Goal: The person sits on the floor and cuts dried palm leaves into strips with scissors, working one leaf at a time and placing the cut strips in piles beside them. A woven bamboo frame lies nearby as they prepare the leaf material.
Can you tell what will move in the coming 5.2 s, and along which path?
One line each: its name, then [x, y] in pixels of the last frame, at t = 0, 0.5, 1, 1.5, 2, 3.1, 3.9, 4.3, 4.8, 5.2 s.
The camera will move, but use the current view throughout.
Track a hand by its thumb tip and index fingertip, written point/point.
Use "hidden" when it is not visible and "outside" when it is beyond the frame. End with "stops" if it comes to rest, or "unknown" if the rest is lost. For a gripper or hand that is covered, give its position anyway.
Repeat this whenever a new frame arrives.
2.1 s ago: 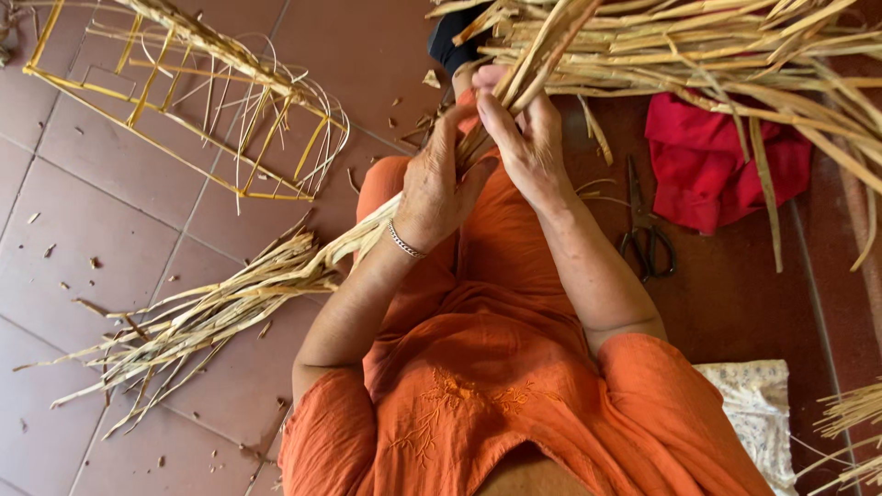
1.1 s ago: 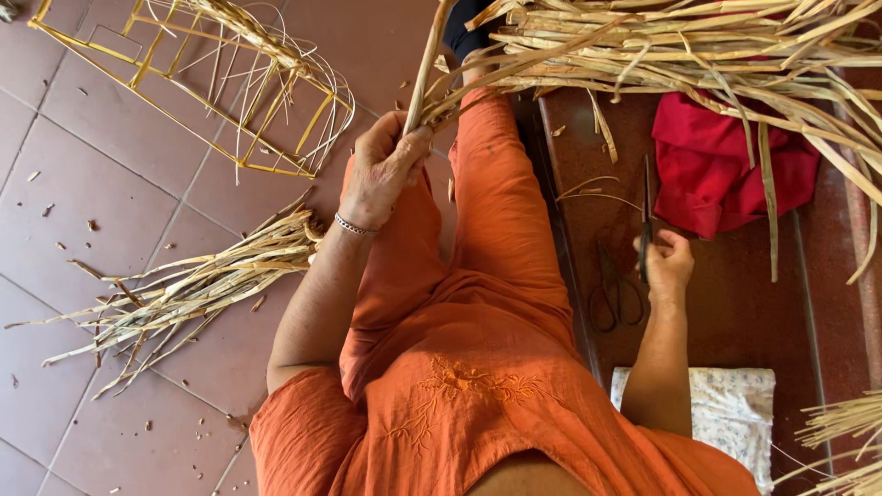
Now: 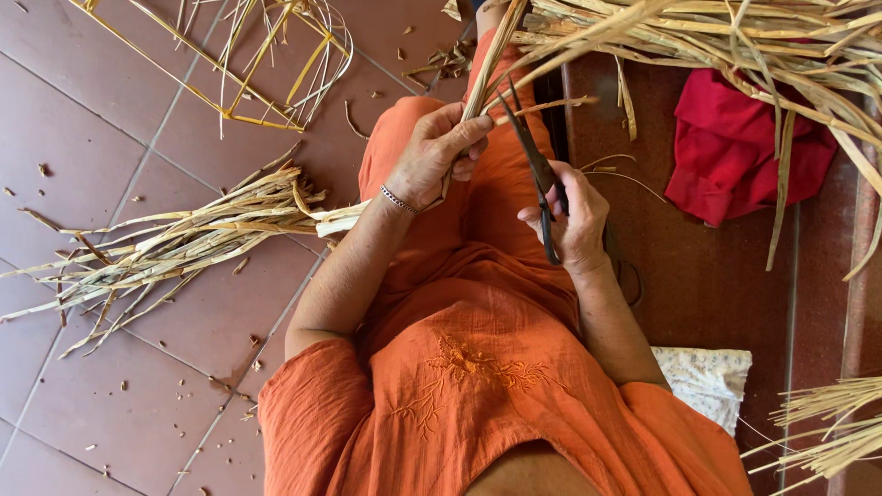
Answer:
bunch of dried palm leaves: [466, 121] [472, 137] [473, 140] [474, 151] [471, 151] [391, 115] [414, 125] [419, 128] [417, 123] [443, 109]
large black scissors: [540, 171] [572, 177] [568, 178] [576, 171] [654, 152] [548, 240] [596, 190] [612, 190] [639, 193] [649, 233]
left hand: [482, 121]/[484, 125] [493, 140]/[490, 98] [493, 145]/[495, 109] [495, 151]/[500, 125] [486, 156]/[490, 134] [399, 96]/[417, 86] [425, 114]/[440, 107] [433, 118]/[445, 116] [417, 103]/[444, 100] [447, 103]/[452, 69]
right hand: [517, 212]/[546, 164] [576, 216]/[551, 175] [595, 213]/[546, 177] [585, 200]/[554, 175] [629, 177]/[654, 135] [573, 275]/[534, 224] [604, 214]/[562, 203] [632, 225]/[583, 178] [622, 198]/[634, 193] [633, 243]/[664, 224]

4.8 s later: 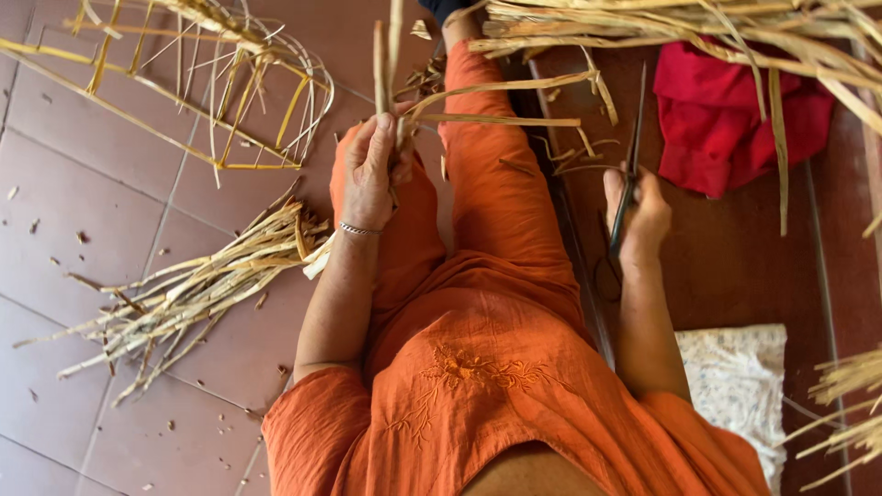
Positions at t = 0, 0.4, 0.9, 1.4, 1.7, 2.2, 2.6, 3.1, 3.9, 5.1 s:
bunch of dried palm leaves: [386, 138] [412, 121] [515, 165] [520, 162] [508, 175] [491, 168] [483, 198] [477, 219] [494, 205] [483, 192]
large black scissors: [630, 172] [656, 212] [645, 212] [645, 212] [645, 212] [645, 212] [645, 212] [654, 232] [662, 224] [517, 160]
left hand: [381, 119]/[409, 111] [413, 114]/[414, 82] [531, 178]/[537, 142] [542, 261]/[540, 206] [404, 164]/[416, 129] [353, 74]/[373, 60] [440, 81]/[444, 83] [447, 121]/[452, 124] [479, 114]/[482, 113] [484, 126]/[486, 126]
right hand: [613, 180]/[627, 173] [642, 225]/[671, 200] [559, 174]/[536, 152] [661, 121]/[630, 135] [780, 153]/[743, 168] [723, 260]/[708, 259] [611, 351]/[617, 368] [636, 263]/[660, 248] [652, 249]/[684, 236] [516, 187]/[516, 160]

